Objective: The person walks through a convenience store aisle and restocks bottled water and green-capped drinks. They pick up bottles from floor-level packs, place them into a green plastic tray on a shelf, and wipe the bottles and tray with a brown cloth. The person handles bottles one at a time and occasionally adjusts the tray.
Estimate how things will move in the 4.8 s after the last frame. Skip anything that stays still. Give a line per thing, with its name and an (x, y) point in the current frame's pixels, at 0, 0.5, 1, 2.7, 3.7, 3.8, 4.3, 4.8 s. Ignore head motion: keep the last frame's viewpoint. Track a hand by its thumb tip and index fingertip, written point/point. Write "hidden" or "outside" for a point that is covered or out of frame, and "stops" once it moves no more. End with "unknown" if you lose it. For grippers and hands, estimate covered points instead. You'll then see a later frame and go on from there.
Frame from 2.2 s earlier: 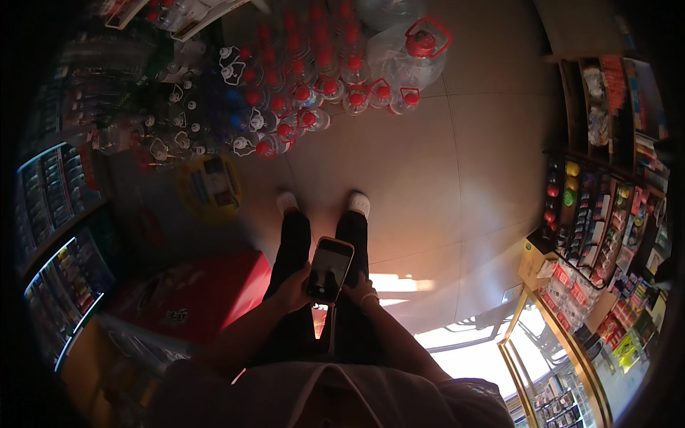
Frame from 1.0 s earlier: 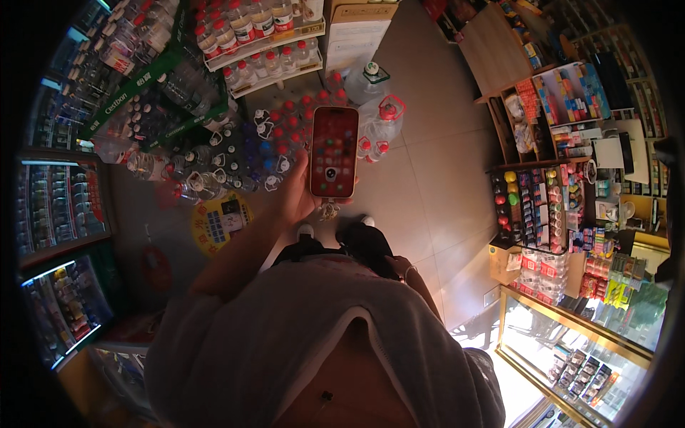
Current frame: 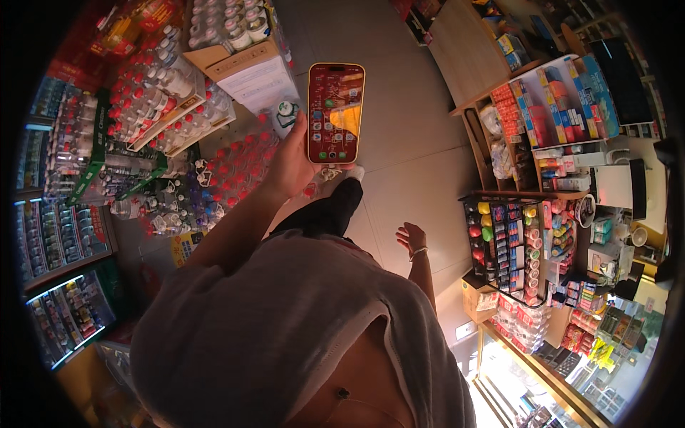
smartphone: (335, 113) (436, 8) outside outside outside stops
left hand: (296, 112)/(337, 108) outside/(436, 9) outside outside outside outside outside outside
right hand: (406, 223)/(404, 223) (448, 233)/(445, 234) (469, 105)/(467, 106) outside outside outside outside outside

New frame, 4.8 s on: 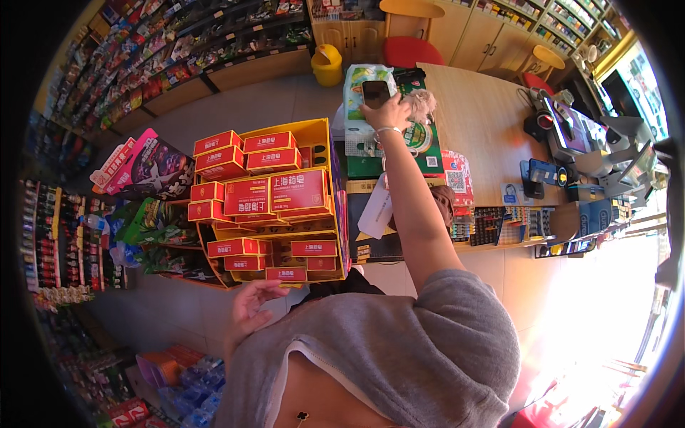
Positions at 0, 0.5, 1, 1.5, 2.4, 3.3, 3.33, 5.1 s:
brown cloth: (437, 204) (437, 204) (437, 204) (437, 204) (437, 204) (410, 193) (416, 196) (567, 409)
left hand: (271, 315)/(276, 282) (252, 314)/(290, 297) (356, 340)/(370, 335) (512, 388)/(509, 382) (595, 360)/(592, 358) (413, 194)/(399, 182) (424, 194)/(413, 181) (584, 407)/(580, 410)
right hand: (366, 108)/(399, 97) (483, 224)/(495, 223) (390, 385)/(386, 386) (461, 370)/(461, 369) (503, 393)/(500, 393) (542, 315)/(540, 315) (542, 318)/(540, 318) (552, 408)/(552, 412)

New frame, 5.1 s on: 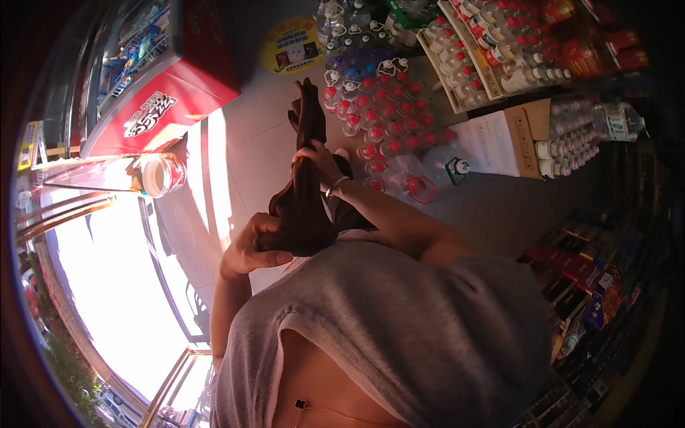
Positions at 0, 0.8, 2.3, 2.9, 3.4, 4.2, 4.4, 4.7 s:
brown cloth: (303, 195) (263, 107) (317, 107) (318, 98) (313, 98) (317, 94) (318, 92) (319, 89)
red-capped water bottle: hidden hidden (321, 99) (323, 104) (323, 97) (423, 73) (420, 70) (418, 52)
left hand: (286, 250)/(277, 226) (268, 96)/(262, 97) (310, 103)/(315, 104) (307, 98)/(309, 99) (306, 97)/(309, 96) (304, 102)/(306, 105) (307, 102)/(307, 104) (310, 99)/(310, 100)
right hand: (300, 165)/(293, 154) (320, 154)/(329, 167) (325, 98)/(331, 92) (323, 107)/(326, 91) (322, 96)/(326, 91) (438, 88)/(444, 89) (433, 68)/(439, 73) (426, 42)/(436, 48)

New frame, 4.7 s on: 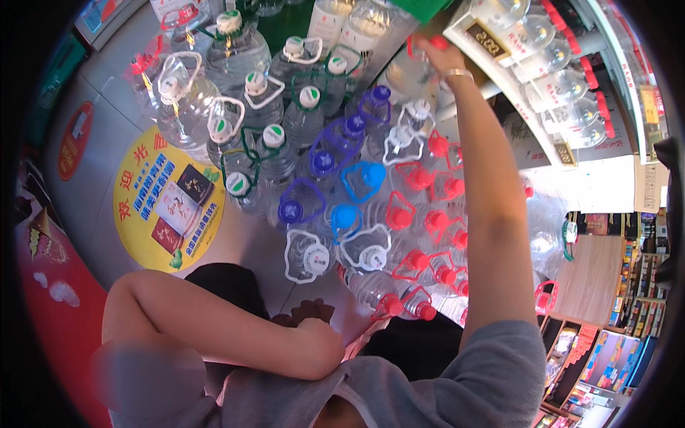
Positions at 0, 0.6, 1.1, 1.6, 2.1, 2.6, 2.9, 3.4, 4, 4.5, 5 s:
brown cloth: (307, 314) (312, 313) (322, 321) (324, 318) (322, 315) (324, 317) (332, 314) (329, 317) (335, 321) (331, 319) (325, 320)
red-capped water bottle: (371, 291) (371, 291) (383, 300) (540, 174) (454, 104) (455, 96) (449, 93) hidden hidden (466, 119) (466, 119)
red-capped water bottle: (414, 302) (414, 302) (414, 302) (414, 302) (414, 302) (414, 302) (414, 302) (414, 302) (404, 305) (403, 297) (401, 306)
left hand: (319, 357)/(316, 352) (309, 361)/(313, 349) (324, 365)/(324, 356) (326, 362)/(325, 353) (324, 358)/(323, 346) (320, 357)/(320, 347) (324, 350)/(324, 341) (313, 348)/(317, 335) (326, 362)/(326, 343) (326, 366)/(323, 346) (321, 367)/(315, 346)
right hand: (417, 39)/(429, 44) (424, 267)/(420, 238) (400, 318)/(405, 299) (593, 192)/(597, 184) (464, 76)/(476, 84) (460, 67)/(461, 73) (447, 63)/(456, 66) (472, 238)/(473, 226) (405, 331)/(406, 309) (402, 317)/(413, 312) (396, 323)/(398, 313)

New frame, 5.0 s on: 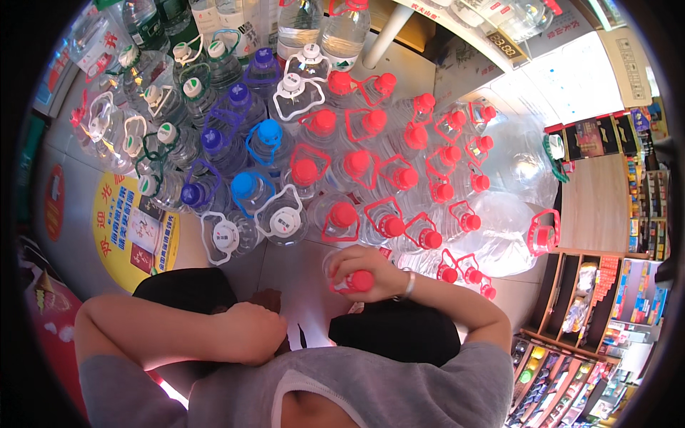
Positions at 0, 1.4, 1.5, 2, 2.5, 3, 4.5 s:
red-capped water bottle: (347, 274) hidden hidden hidden (390, 60) stops
red-capped water bottle: (482, 288) (482, 288) (482, 288) (478, 293) (488, 309) (559, 155) hidden
left hand: (270, 355)/(263, 333) (249, 335)/(255, 320) (248, 333)/(251, 317) (250, 342)/(252, 313) (265, 344)/(261, 322) (277, 348)/(273, 326) (258, 332)/(257, 307)

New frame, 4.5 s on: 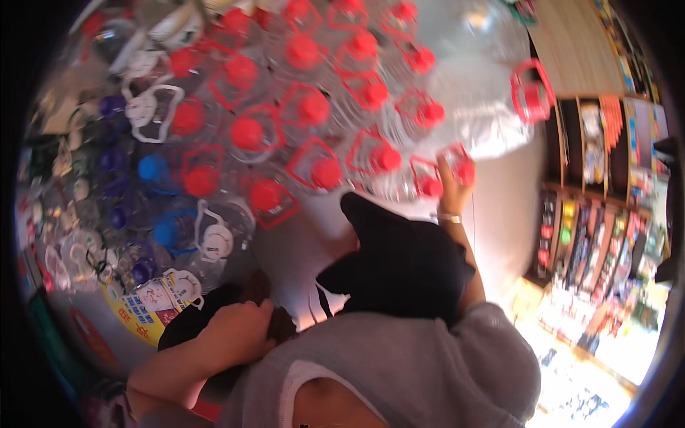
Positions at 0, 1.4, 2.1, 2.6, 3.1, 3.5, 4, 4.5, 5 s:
red-capped water bottle: (398, 184) (398, 184) (399, 186) (378, 199) (357, 209) (356, 208) (393, 198) (419, 166) (422, 165)
left hand: (270, 341)/(258, 317) (270, 340)/(264, 326) (269, 345)/(257, 321) (282, 347)/(266, 323) (282, 346)/(268, 322) (279, 347)/(264, 322) (277, 349)/(264, 322) (281, 346)/(267, 320) (282, 350)/(266, 324)
right hand: (441, 159)/(455, 151) outside (412, 203)/(422, 179) (398, 214)/(404, 194) (373, 226)/(370, 204) (376, 221)/(363, 200) (418, 204)/(423, 182) (435, 169)/(448, 142) (433, 176)/(452, 157)

